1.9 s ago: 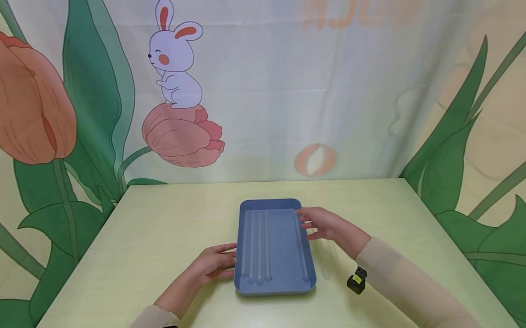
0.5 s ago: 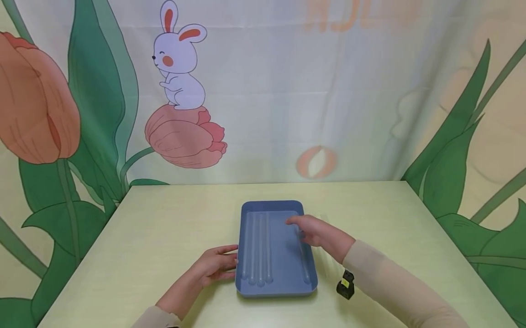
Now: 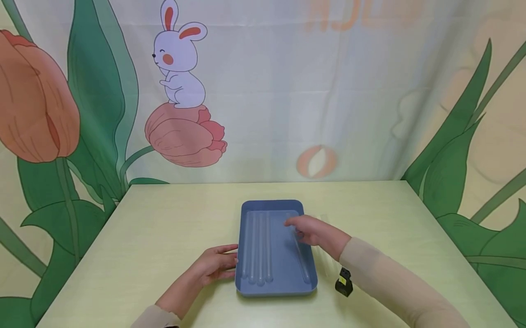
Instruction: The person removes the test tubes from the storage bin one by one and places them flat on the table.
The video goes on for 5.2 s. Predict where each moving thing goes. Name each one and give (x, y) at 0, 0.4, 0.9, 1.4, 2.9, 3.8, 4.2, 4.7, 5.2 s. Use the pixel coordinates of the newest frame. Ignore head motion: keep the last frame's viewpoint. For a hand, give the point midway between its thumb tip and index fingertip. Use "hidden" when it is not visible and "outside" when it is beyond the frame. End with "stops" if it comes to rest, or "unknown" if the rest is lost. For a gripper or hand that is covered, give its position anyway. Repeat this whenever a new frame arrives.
clear test tube: (300, 248) (294, 247) (291, 247) (289, 246) (285, 244) (285, 236) (285, 231) (290, 227) (301, 224)
right hand: (280, 217) (281, 220) (277, 223) (276, 223) (276, 225) (278, 215) (277, 213) (281, 208) (291, 206)

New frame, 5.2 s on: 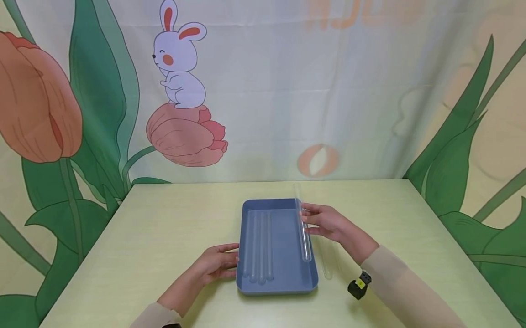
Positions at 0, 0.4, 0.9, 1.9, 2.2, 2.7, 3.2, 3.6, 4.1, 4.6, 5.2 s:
clear test tube: (302, 223) (312, 223) (331, 225) (345, 238) (344, 240) (341, 244) (339, 244) (334, 245) (331, 245) (326, 246) (326, 246)
clear test tube: (333, 247) (333, 247) (333, 247) (333, 247) (333, 247) (333, 247) (330, 245) (326, 245) (319, 246) stops
right hand: (291, 205) (301, 205) (316, 207) (327, 221) (327, 224) (324, 225) (321, 226) (318, 225) (317, 224) (314, 215) (294, 206)

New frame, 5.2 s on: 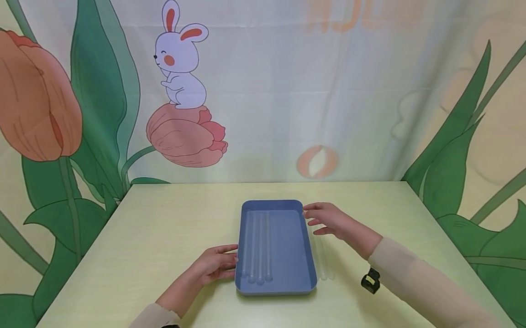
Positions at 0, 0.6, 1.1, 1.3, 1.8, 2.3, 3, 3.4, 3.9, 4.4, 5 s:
right hand: (293, 207) (277, 204) (269, 209) (269, 210) (266, 217) (264, 221) (260, 224) (262, 224) (260, 226) (260, 223) (261, 218)

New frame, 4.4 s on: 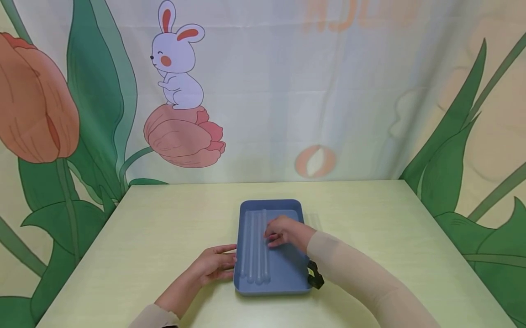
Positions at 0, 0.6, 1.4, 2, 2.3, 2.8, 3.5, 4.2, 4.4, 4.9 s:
clear test tube: (265, 244) (265, 238) (277, 229) (296, 225) (308, 223) (328, 227) (335, 236) (333, 242) stops
right hand: (259, 222) (259, 218) (270, 208) (284, 204) (295, 203) (312, 207) (319, 218) (315, 222) stops

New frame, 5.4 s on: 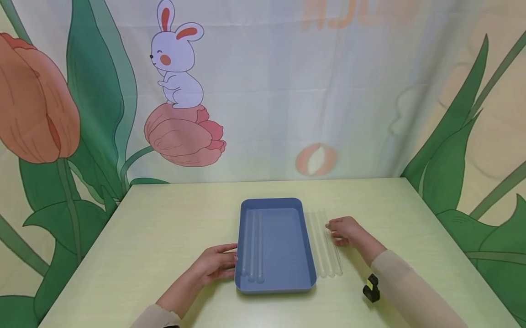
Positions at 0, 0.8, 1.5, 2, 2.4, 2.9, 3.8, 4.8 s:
right hand: (315, 219) (321, 207) (303, 193) (280, 196) (268, 202) (260, 211) (251, 222) (254, 223)

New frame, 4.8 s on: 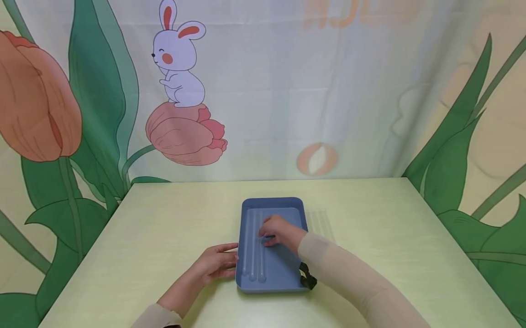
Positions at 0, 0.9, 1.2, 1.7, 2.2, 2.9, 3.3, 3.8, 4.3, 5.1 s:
clear test tube: (261, 245) (265, 232) (272, 227) (301, 220) (326, 220) (345, 224) (348, 228) (345, 234) (343, 238) (341, 242)
right hand: (255, 222) (259, 209) (264, 201) (289, 194) (310, 195) (326, 202) (328, 207) (327, 213) (325, 217) (323, 217)

